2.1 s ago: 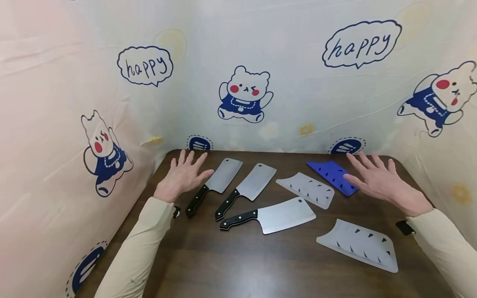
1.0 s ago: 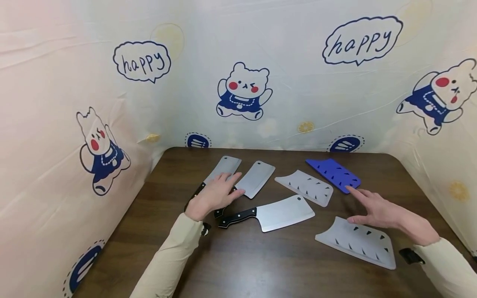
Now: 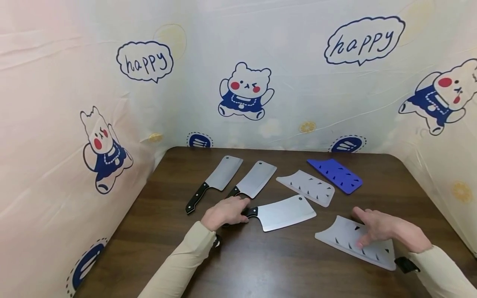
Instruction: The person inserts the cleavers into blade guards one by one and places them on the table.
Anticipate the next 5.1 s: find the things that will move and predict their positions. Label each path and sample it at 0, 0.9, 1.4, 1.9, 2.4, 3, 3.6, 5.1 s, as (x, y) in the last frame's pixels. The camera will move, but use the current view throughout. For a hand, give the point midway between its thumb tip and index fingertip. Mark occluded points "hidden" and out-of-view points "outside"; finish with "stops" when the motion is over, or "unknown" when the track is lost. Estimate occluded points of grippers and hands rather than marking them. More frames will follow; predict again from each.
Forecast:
steel cleaver with black handle: (278, 214) (274, 214) (270, 201) (266, 180) (260, 169) (261, 168) (265, 179) (289, 199)
translucent white blade guard: (359, 242) (355, 244) (350, 229) (350, 195) (351, 177) (344, 179) (352, 184) (308, 196)
left hand: (241, 215) (235, 214) (233, 203) (236, 186) (226, 176) (223, 176) (226, 186) (251, 195)
right hand: (349, 232) (347, 236) (347, 225) (349, 180) (357, 161) (355, 158) (365, 159) (318, 169)

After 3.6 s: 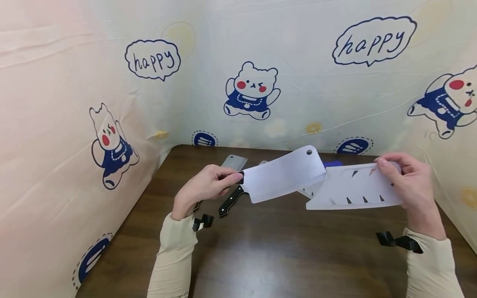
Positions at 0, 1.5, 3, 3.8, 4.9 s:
steel cleaver with black handle: (270, 179) (294, 200) (292, 229) (292, 233) (292, 233)
translucent white blade guard: (358, 186) (313, 197) (304, 228) (305, 234) (305, 234)
left hand: (231, 185) (256, 195) (257, 221) (249, 204) (230, 199)
right hand: (372, 161) (323, 170) (306, 211) (310, 197) (315, 192)

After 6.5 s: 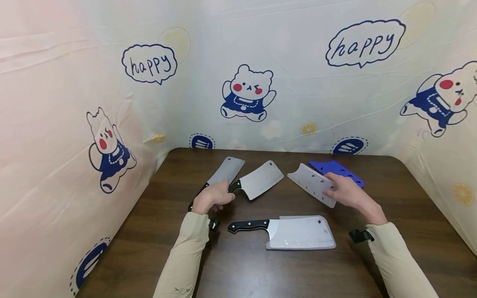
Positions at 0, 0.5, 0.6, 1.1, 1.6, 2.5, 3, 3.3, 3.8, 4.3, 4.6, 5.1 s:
steel cleaver with black handle: (256, 183) (261, 179) (262, 177) (264, 169) (266, 160) (271, 159) (274, 165) (278, 159) (279, 174) (282, 197) (288, 185) (282, 185)
translucent white blade guard: (314, 184) (325, 174) (328, 174) (339, 166) (352, 164) (352, 164) (358, 163) (358, 161) (361, 168) (358, 170) (356, 171) (347, 173)
left hand: (223, 194) (226, 188) (227, 186) (231, 180) (229, 172) (230, 173) (231, 178) (237, 176) (237, 186) (236, 197) (241, 190) (236, 189)
right hand: (317, 186) (328, 168) (333, 165) (352, 151) (373, 146) (376, 144) (385, 143) (381, 142) (389, 140) unknown

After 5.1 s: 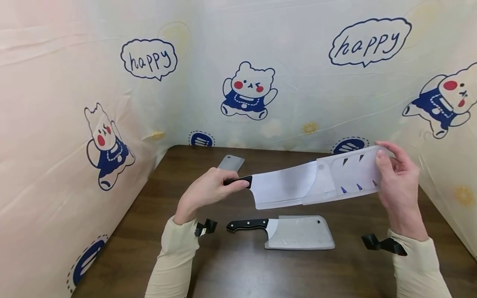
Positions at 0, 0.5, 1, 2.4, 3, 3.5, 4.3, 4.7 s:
steel cleaver with black handle: (280, 187) (294, 190) (294, 189) (287, 194) (285, 196) stops
translucent white blade guard: (347, 176) (319, 185) (311, 186) (301, 193) (297, 196) (296, 198) stops
left hand: (234, 189) (247, 193) (251, 193) (239, 194) (236, 191) (236, 192) (212, 190) (199, 190)
right hand: (373, 147) (343, 155) (330, 158) (311, 174) (304, 186) (304, 187) (320, 185) (336, 179)

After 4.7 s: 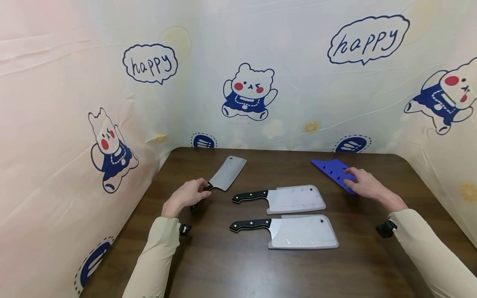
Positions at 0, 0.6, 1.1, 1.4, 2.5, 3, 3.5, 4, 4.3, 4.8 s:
steel cleaver with black handle: (224, 176) (224, 176) (224, 177) (224, 177) (236, 169) (261, 162) (265, 158) (267, 156) (266, 153) (269, 156)
blue blade guard: (337, 175) (336, 174) (334, 174) (334, 174) (335, 167) (347, 164) (356, 157) (354, 158) stops
left hand: (202, 191) (196, 197) (195, 198) (196, 201) (209, 182) (228, 174) (227, 173) (223, 172) stops
right hand: (337, 177) (341, 181) (340, 183) (340, 183) (343, 165) (359, 154) (375, 143) (378, 141) stops

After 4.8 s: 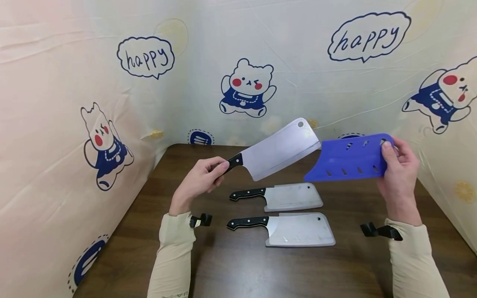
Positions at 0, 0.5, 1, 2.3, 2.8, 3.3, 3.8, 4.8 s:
steel cleaver with black handle: (269, 155) (271, 157) (281, 175) (278, 178) (275, 179) (292, 180) (288, 180) (285, 175)
blue blade guard: (352, 159) (354, 159) (366, 161) (337, 167) (335, 166) (307, 176) (302, 176) (297, 173)
left hand: (221, 169) (222, 172) (231, 183) (227, 179) (226, 179) (246, 181) (241, 180) (227, 173)
right hand: (379, 140) (383, 140) (400, 138) (367, 143) (353, 144) (325, 151) (319, 153) (315, 157)

